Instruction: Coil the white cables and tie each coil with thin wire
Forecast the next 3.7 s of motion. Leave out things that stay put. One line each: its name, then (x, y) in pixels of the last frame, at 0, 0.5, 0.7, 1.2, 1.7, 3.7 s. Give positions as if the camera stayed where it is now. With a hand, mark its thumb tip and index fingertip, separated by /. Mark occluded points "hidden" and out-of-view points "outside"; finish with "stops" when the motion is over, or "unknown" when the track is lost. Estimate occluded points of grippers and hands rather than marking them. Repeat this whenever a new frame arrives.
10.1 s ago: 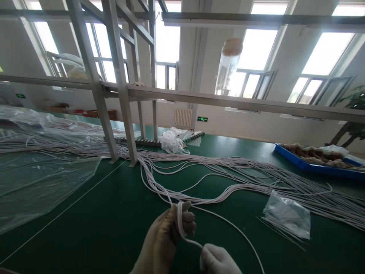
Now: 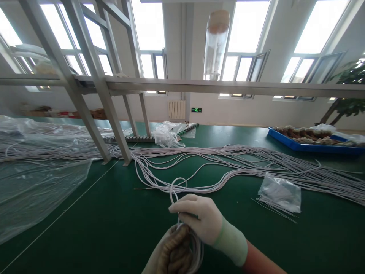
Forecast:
white cable: (194, 245) (199, 247) (199, 250) (209, 253) (208, 247) (196, 228)
right hand: (181, 213)/(168, 208) (190, 218)/(187, 209) (198, 228)/(191, 236) (204, 217)/(202, 236) (203, 204)/(199, 219) (196, 223)/(194, 225)

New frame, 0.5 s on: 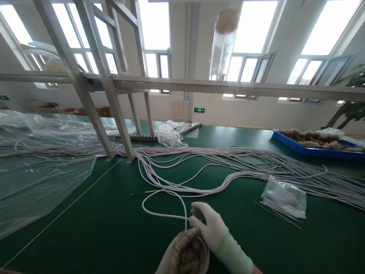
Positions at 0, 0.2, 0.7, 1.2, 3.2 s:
white cable: (201, 248) (201, 251) (211, 254) (211, 248) (198, 228)
right hand: (192, 218)/(190, 208) (201, 229)/(193, 236) (207, 218)/(204, 237) (206, 205)/(202, 219) (198, 224)/(196, 226)

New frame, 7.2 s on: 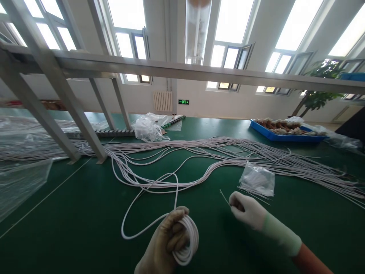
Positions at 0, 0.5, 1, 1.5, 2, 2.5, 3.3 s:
thin wire tie: (226, 200) (200, 233) (187, 239) (190, 226) (194, 214) (187, 218) (188, 216)
right hand: (232, 211)/(228, 207) (208, 232)/(203, 237) (195, 237)/(192, 241) (186, 240)/(187, 210) (193, 221)/(183, 209) (192, 217)/(183, 215) (189, 208)/(183, 209)

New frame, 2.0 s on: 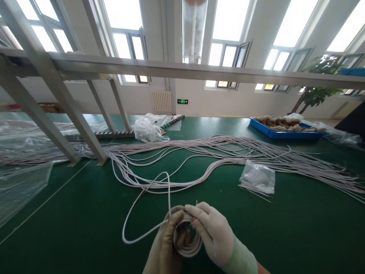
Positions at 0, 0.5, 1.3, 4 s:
white cable: (188, 236) (189, 238) (185, 240) (183, 247)
thin wire tie: (194, 213) (188, 217) (189, 215) hidden
left hand: (183, 236)/(178, 219) (184, 233)/(181, 221) (185, 217)/(187, 211) (188, 229)/(189, 226)
right hand: (194, 220)/(184, 208) (193, 216)/(185, 214) (190, 207)/(184, 208) (193, 220)/(193, 227)

